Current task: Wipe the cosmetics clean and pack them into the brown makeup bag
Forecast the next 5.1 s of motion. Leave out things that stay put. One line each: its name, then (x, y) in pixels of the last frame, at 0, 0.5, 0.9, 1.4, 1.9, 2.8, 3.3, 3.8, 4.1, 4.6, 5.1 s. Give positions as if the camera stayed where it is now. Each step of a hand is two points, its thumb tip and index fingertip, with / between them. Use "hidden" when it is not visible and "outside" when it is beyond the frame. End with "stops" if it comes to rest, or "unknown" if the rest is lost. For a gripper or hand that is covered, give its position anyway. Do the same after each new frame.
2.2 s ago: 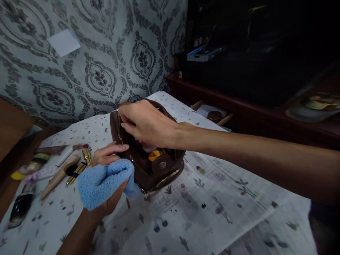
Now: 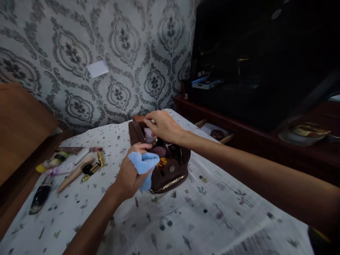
blue cleaning cloth: (144, 164) (110, 171) (72, 157) (78, 153) (68, 163) (97, 174) (99, 178) (92, 185) (88, 188) (84, 206) (83, 207)
shiny rose-gold tube: (70, 149) (70, 149) (70, 149) (63, 150) (77, 160) (111, 183) (118, 188) (116, 193) (115, 189) (117, 188) (111, 186)
left hand: (152, 164)/(158, 161) (111, 168)/(112, 166) (73, 153)/(73, 155) (78, 145)/(74, 145) (73, 156)/(70, 158) (97, 174)/(98, 171) (103, 179)/(101, 177) (98, 180)/(96, 184) (96, 180)/(98, 178) (90, 191)/(99, 175) (83, 182)/(98, 180)
right hand: (146, 121)/(145, 129) (130, 182)/(124, 186) (104, 202)/(101, 209) (107, 201)/(103, 208) (105, 199)/(104, 203) (105, 206)/(101, 194) (113, 200)/(110, 185) (116, 202)/(104, 193) (115, 201)/(102, 194) (106, 199)/(106, 188) (107, 203)/(105, 189)

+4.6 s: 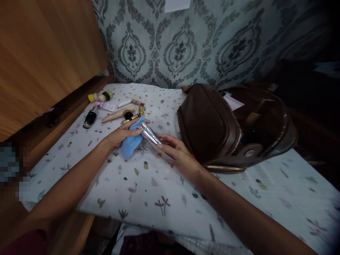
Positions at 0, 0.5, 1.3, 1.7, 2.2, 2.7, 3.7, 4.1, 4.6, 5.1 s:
blue cleaning cloth: (132, 141) (131, 141) (134, 141) (141, 145) (145, 144) (140, 122) (136, 149) (157, 136) (143, 128) (147, 138)
shiny rose-gold tube: (156, 143) (151, 139) (159, 154) (153, 154) (158, 146) (152, 138) (151, 138) (161, 143) (156, 134) (162, 122)
left hand: (142, 132)/(148, 122) (140, 120)/(145, 127) (143, 128)/(150, 123) (153, 128)/(156, 134) (156, 156)/(155, 149) (147, 128)/(144, 124) (144, 132)/(143, 131) (158, 141)/(158, 131) (145, 125)/(146, 117) (160, 138)/(154, 129)
right hand: (156, 145)/(154, 137) (154, 149)/(152, 138) (156, 147)/(153, 145) (153, 150)/(152, 142) (162, 137)/(162, 136) (163, 137)/(169, 135) (159, 142)/(163, 138) (161, 138)/(162, 140) (163, 134)/(163, 142) (161, 138)/(156, 128)

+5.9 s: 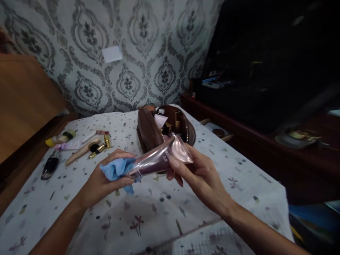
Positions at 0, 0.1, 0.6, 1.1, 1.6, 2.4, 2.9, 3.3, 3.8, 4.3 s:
blue cleaning cloth: (118, 171) (126, 169) (165, 159) (160, 163) (160, 163) (164, 162) (162, 165) (159, 166) (98, 158) (100, 159)
shiny rose-gold tube: (161, 158) (174, 158) (235, 122) (171, 122) (161, 127) hidden hidden hidden (162, 125) (162, 125)
left hand: (133, 176)/(135, 157) (143, 174)/(143, 157) (157, 155)/(169, 143) (152, 156)/(167, 143) (153, 158)/(167, 142) (150, 155)/(168, 141) (153, 156)/(164, 144) (146, 159)/(159, 142) (90, 154)/(90, 144) (95, 155)/(95, 150)
right hand: (168, 157)/(169, 161) (186, 156)/(183, 160) (253, 122)/(245, 126) (176, 121)/(175, 122) (168, 125)/(164, 122) (158, 111)/(155, 111) (156, 113)/(153, 111) (153, 113)/(150, 111) (155, 113)/(154, 111) (119, 180)/(116, 180)

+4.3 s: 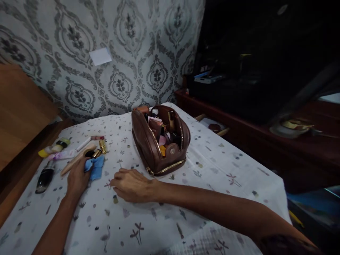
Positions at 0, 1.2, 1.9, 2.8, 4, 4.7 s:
blue cleaning cloth: (96, 167) (94, 166) (90, 169) (132, 160) (66, 163) (65, 156)
left hand: (90, 164)/(91, 158) (91, 161)/(90, 162) (87, 161)/(88, 157) (132, 157)/(138, 150) (54, 159)/(57, 151) (62, 142)/(61, 140)
right hand: (116, 189)/(113, 188) (120, 189)/(116, 188) (140, 147)/(123, 146) (157, 107)/(157, 110) (134, 160)/(132, 168) (116, 191)/(118, 197)

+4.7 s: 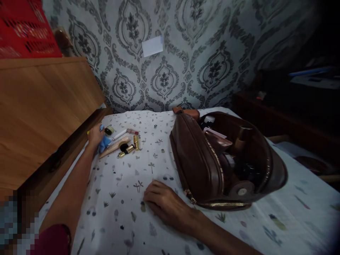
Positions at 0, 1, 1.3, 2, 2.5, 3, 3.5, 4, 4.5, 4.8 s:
blue cleaning cloth: (104, 141) (114, 138) (110, 145) (120, 170) (134, 182) (136, 178) (142, 183) (151, 175) (148, 181) (146, 187)
small green jar with dark lid: (109, 130) (113, 147) (115, 152) (127, 174) (155, 191) (152, 188) (151, 189) (156, 180) (157, 178) (152, 184)
left hand: (104, 128)/(104, 126) (115, 139)/(115, 133) (110, 140)/(113, 137) (122, 166)/(127, 163) (148, 187)/(155, 172) (150, 185)/(153, 168) (142, 194)/(151, 180) (153, 166)/(155, 159) (153, 174)/(155, 167) (147, 171)/(153, 175)
right hand: (145, 202)/(146, 209) (145, 202)/(145, 209) (145, 203)/(145, 209) (146, 199)/(143, 197) (146, 198)/(149, 188) (146, 197)/(148, 181) (149, 202)/(151, 187) (148, 188)/(151, 174) (152, 187)/(155, 171) (149, 194)/(150, 176)

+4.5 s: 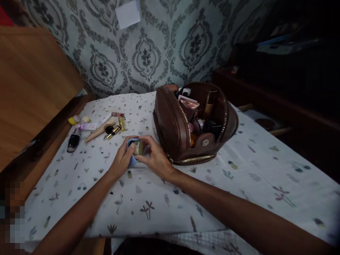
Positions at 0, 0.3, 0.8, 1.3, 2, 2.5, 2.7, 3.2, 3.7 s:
blue cleaning cloth: (131, 151) (130, 156) (132, 152) (131, 156) (129, 149) (133, 146) (135, 145) (134, 151) (133, 159)
small green jar with dark lid: (140, 147) (136, 153) (138, 155) stops
left hand: (134, 143)/(139, 139) (129, 141)/(137, 146) (131, 146)/(136, 151) (134, 149)/(130, 157) (136, 145)/(133, 143) (137, 141)/(137, 144) (137, 142)/(139, 147) stops
right hand: (136, 156)/(137, 142) (134, 162)/(134, 147) (132, 166)/(135, 147) (134, 166)/(134, 146) (135, 162)/(135, 145) (140, 163)/(136, 148) stops

